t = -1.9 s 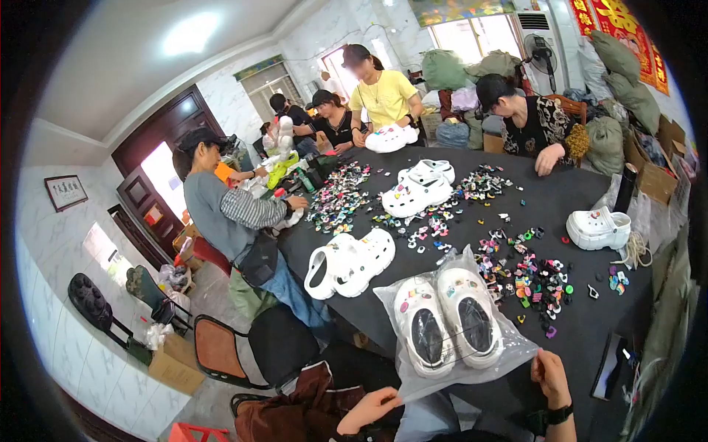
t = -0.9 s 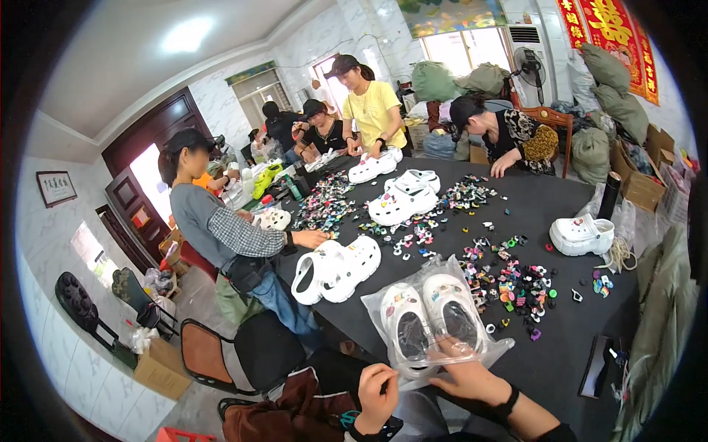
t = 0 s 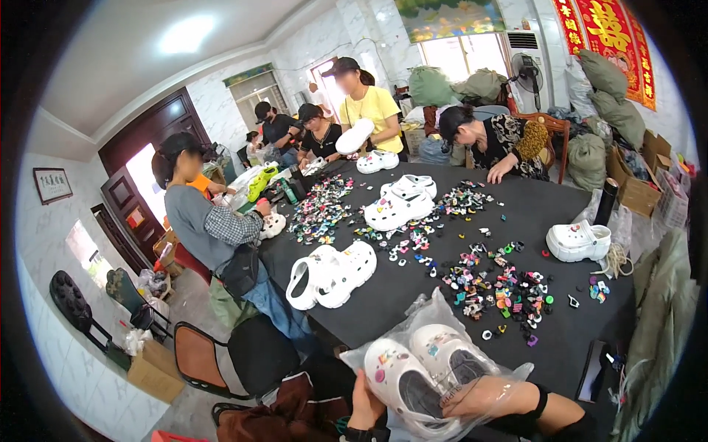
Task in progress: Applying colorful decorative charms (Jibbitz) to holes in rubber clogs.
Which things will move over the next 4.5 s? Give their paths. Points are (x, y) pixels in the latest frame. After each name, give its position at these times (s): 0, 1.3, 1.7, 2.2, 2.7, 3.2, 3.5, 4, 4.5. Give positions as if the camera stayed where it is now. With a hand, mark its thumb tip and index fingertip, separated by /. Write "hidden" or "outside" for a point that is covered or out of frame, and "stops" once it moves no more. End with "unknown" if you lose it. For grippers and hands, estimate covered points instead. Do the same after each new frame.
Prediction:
white clog with blue flip-flop charm: (456, 360) (495, 351) (492, 359) (451, 377) (467, 381) (489, 358) (485, 334) (402, 313) (398, 306)
white clog with pink and rainbow charms: (403, 385) (487, 402) (480, 409) (442, 427) (452, 422) (486, 409) (478, 391) (441, 344) (434, 330)
clear plastic bag: (431, 373) (463, 372) (485, 370) (441, 396) (428, 397) (381, 386) (345, 392) (363, 424) (377, 413)
left hand: (360, 369)/(383, 360) (393, 367)/(375, 337) (435, 334)/(435, 329) (393, 364)/(384, 339) (397, 363)/(403, 360) (314, 363)/(322, 363) (256, 376)/(263, 367) (278, 404)/(285, 400) (341, 386)/(332, 372)
right hand: (464, 418)/(444, 412) (532, 395)/(517, 387) (529, 407)/(516, 405) (495, 421)/(485, 420) (495, 429)/(500, 423) (535, 401)/(533, 396) (537, 376)/(526, 376) (453, 318)/(452, 318) (435, 286)/(424, 281)

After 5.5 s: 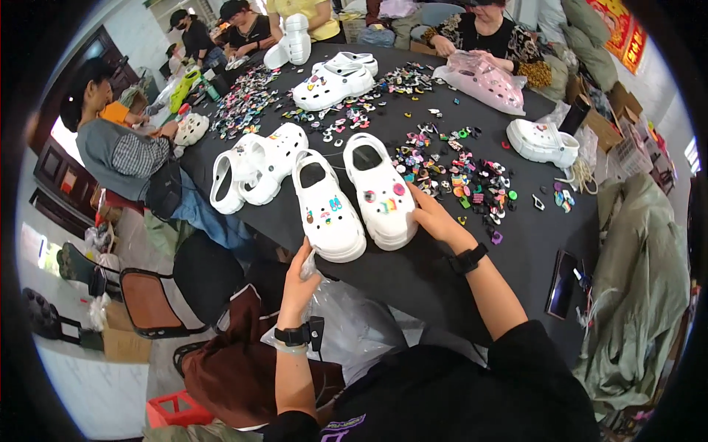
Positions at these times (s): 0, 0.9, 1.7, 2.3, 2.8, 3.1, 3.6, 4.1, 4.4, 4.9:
clear plastic bag: (341, 329) (336, 338) (471, 269) (452, 265) (422, 271) (424, 276) (399, 289) (417, 303) (451, 298) (433, 278)
left hand: (315, 279)/(306, 240) (264, 364)/(267, 317) (386, 289)/(384, 273) (377, 309)/(366, 262) (339, 317)/(324, 271) (325, 323)/(321, 289) (296, 322)/(297, 308) (299, 279)/(282, 263) (373, 325)/(355, 267) (396, 351)/(394, 294)
right hand: (410, 212)/(406, 183) (406, 284)/(392, 275) (565, 203)/(550, 194) (548, 242)/(533, 232) (546, 240)/(528, 231) (555, 254)/(555, 232) (519, 307)/(509, 276) (530, 283)/(533, 272) (532, 302)/(522, 287) (409, 336)/(400, 303)

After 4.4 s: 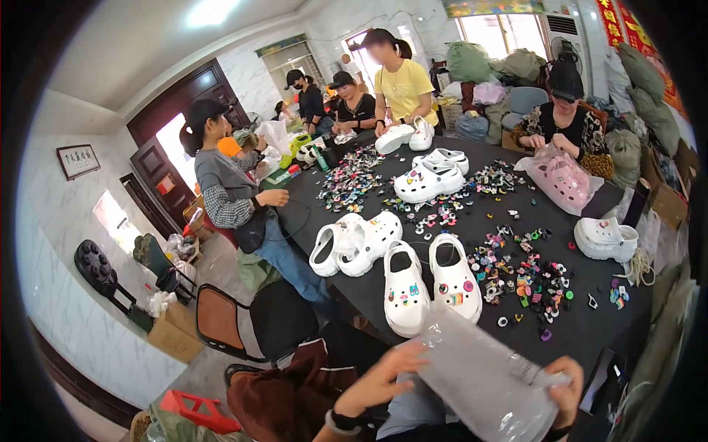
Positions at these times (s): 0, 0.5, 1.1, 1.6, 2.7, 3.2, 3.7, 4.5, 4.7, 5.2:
clear plastic bag: (485, 379) (477, 362) (426, 351) (426, 352) (352, 255) (380, 250) (376, 253) (373, 340) (342, 279) (387, 244)
left hand: (416, 388)/(416, 342) (428, 416)/(443, 371) (424, 372)/(413, 350) (427, 391)/(417, 350) (359, 250)/(337, 245) (383, 267)/(369, 256) (377, 277)/(372, 260) (391, 352)/(392, 308) (364, 277)/(352, 255) (388, 254)/(384, 242)
right hand: (551, 390)/(548, 378) (440, 400)/(441, 374) outside/(432, 405) (451, 398)/(451, 375) (447, 372)/(452, 343) (463, 370)/(471, 341) (407, 298)/(415, 264) (396, 341)/(387, 334) (427, 313)/(421, 305) (445, 321)/(442, 308)

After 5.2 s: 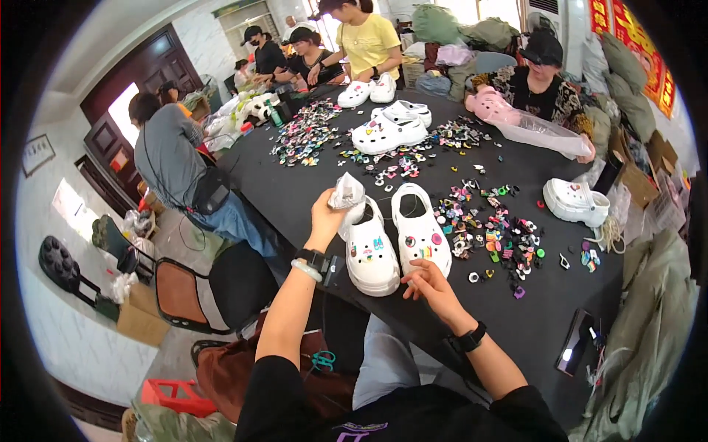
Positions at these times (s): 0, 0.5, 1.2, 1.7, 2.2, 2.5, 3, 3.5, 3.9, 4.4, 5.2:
white clog with blue flip-flop charm: (370, 251) (371, 251) (369, 250) (377, 275) (374, 277) (375, 279) (374, 272) stops
clear plastic bag: (347, 193) (370, 198) (362, 204) (378, 221) (373, 230) (375, 235) (370, 239) stops
teal-handled scissors: (322, 358) (322, 358) (322, 358) (322, 358) (322, 358) (322, 358) (322, 358) (322, 358) (320, 360) (324, 341) (386, 310)
left hand: (348, 205)/(343, 192) (369, 210)/(369, 198) (363, 215)/(360, 207) (381, 232)/(383, 231) (368, 232)/(364, 220) (385, 267)/(365, 254) (352, 281)/(326, 251) (327, 359)/(326, 365) (328, 356)/(321, 360) (300, 355)/(314, 336) (356, 315)/(364, 298)
right hand: (415, 276)/(410, 262) (412, 273)/(412, 257) (400, 226)/(401, 217) (397, 219)/(400, 217) (404, 246)/(407, 245) (402, 248)/(405, 247) (424, 251)/(426, 248) (414, 274)/(416, 270) (421, 268)/(420, 266) (405, 276)/(407, 274) (401, 285)/(399, 281)

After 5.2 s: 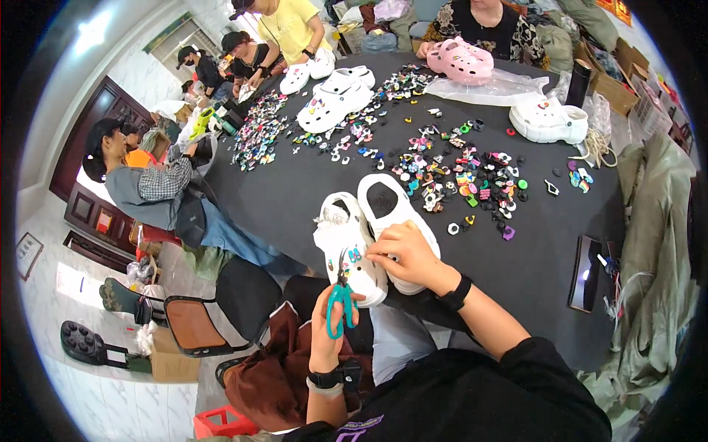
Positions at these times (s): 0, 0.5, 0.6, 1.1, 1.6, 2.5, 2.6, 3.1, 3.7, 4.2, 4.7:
teal-handled scissors: (342, 298) (347, 295) (343, 296) (305, 334) (336, 347) stops
left hand: (335, 302)/(344, 281) (343, 293)/(349, 279) (342, 294)/(345, 281) (313, 329)/(307, 325) (349, 342)/(336, 336) (330, 345)/(319, 315) (340, 349)/(329, 316) (335, 360)/(346, 357) (375, 426)/(374, 425) (358, 433)/(343, 429) (246, 410)/(223, 414)
right hand: (374, 259)/(371, 255) (373, 258)/(371, 256) (374, 257)/(371, 255) (390, 208)/(381, 192) (372, 200)/(369, 194) (332, 328)/(327, 321) (334, 334)/(329, 326) (351, 350)/(336, 342) (369, 319)/(356, 318) (371, 316)/(359, 316) (382, 296)/(371, 295)

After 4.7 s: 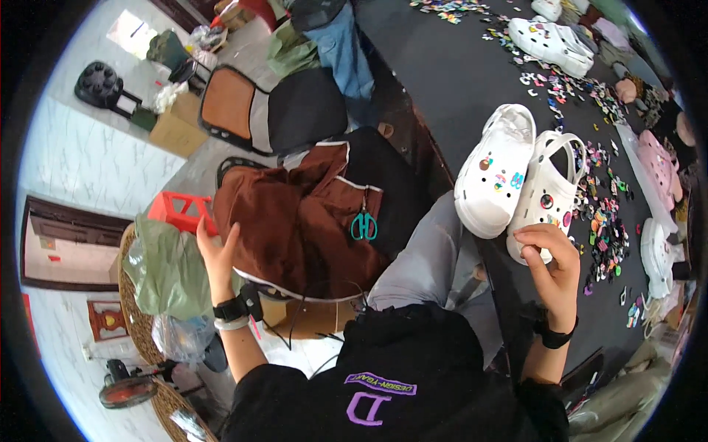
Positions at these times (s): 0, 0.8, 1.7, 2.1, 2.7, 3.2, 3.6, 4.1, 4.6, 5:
white clog with blue flip-flop charm: (494, 173) (494, 173) (494, 173) (484, 169) (494, 173) (500, 177) (503, 187) (492, 169) (485, 173) (485, 173)
left hand: (231, 227)/(202, 217) (241, 233)/(238, 226) (501, 166)/(510, 139) (519, 170)/(531, 127) (513, 172)/(536, 129) (524, 182)/(533, 158) (529, 183)/(545, 167) (501, 162)/(512, 133) (516, 175)/(531, 167) (509, 165)/(512, 155)
right hand: (525, 248)/(521, 237) (507, 233)/(505, 223) (573, 231)/(585, 209) (562, 228)/(576, 203) (526, 211)/(556, 173) (560, 212)/(590, 180) (548, 204)/(565, 183) (556, 200)/(582, 175) (544, 211)/(564, 180) (558, 219)/(581, 185)

